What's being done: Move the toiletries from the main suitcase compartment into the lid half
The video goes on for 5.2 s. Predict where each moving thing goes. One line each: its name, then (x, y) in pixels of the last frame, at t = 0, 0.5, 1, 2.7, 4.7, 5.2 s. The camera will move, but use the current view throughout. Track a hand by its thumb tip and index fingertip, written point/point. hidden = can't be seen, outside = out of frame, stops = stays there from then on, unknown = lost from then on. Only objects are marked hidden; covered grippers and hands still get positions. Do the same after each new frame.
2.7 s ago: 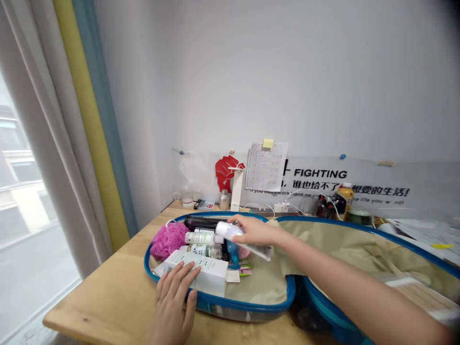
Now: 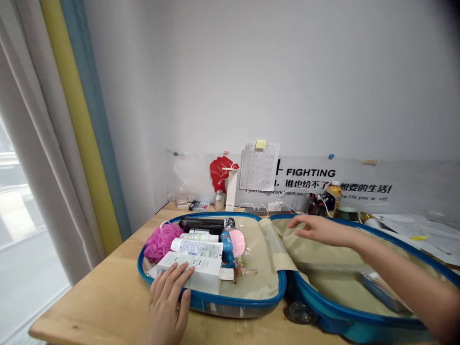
teal suitcase with beige lining: (289, 266) (289, 266) (289, 266) (289, 266) (258, 262) (220, 261)
pack of cotton swabs: (388, 289) (352, 253) (331, 233) (180, 237) stops
small blue and white box: (381, 294) (381, 294) (381, 294) (348, 247) (216, 240) (216, 240)
left hand: (184, 287)/(192, 270) (184, 287)/(192, 269) (184, 287)/(192, 269) (184, 287)/(192, 269) (201, 296)/(199, 292) (151, 289)/(154, 283)

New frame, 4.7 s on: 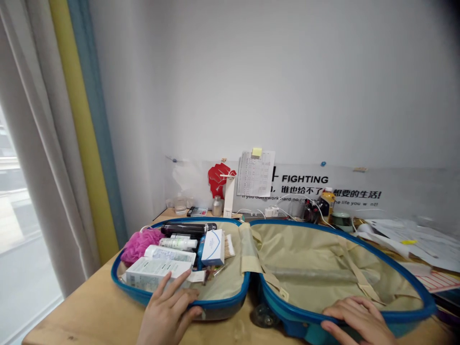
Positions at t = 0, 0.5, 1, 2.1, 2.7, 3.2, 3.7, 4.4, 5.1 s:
teal suitcase with beige lining: (255, 268) (217, 267) (200, 268) stops
pack of cotton swabs: (229, 246) (229, 246) (229, 246) (229, 246) (229, 246) (229, 246) (224, 232) (218, 215) (318, 286)
small blue and white box: (213, 246) (213, 246) (174, 244) (297, 293) (310, 293) (316, 289) (307, 297) stops
left hand: (198, 303)/(196, 300) (148, 297)/(151, 291) (159, 247)/(158, 241) (290, 300)/(279, 271) (316, 322)/(293, 275) (323, 305)/(305, 279) unknown

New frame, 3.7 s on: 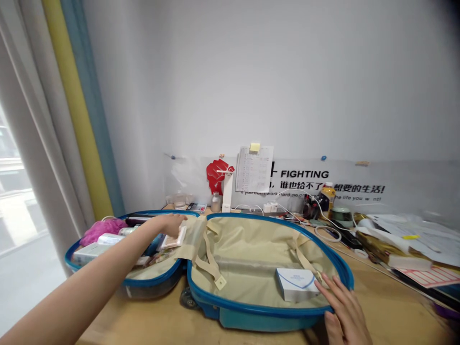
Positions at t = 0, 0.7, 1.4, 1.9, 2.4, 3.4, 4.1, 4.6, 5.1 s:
pack of cotton swabs: (191, 225) (213, 210) (308, 277) (297, 274) stops
long black cylindrical bottle: (139, 220) (139, 220) (139, 220) (139, 220) (153, 220) (257, 295) (250, 292) stops
large white carton: (93, 254) (93, 254) (93, 254) (93, 254) (93, 254) (93, 254) (93, 254) (109, 258) (130, 228)

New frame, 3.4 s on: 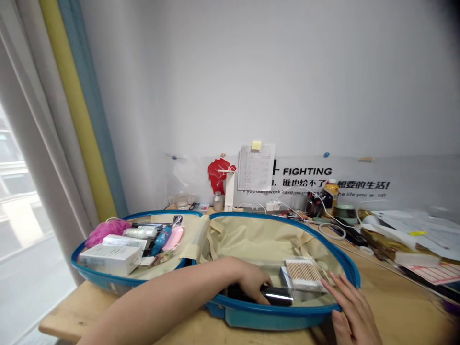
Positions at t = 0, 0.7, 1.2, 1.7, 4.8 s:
white squeeze tube: (124, 241) (124, 241) (124, 241) (124, 241) (266, 238)
large white carton: (110, 259) (110, 259) (114, 259) (135, 229) (253, 273)
left hand: (269, 315)/(272, 286) (193, 245)/(207, 242) (98, 267)/(125, 247) (135, 237)/(145, 221) (258, 235)/(251, 229)

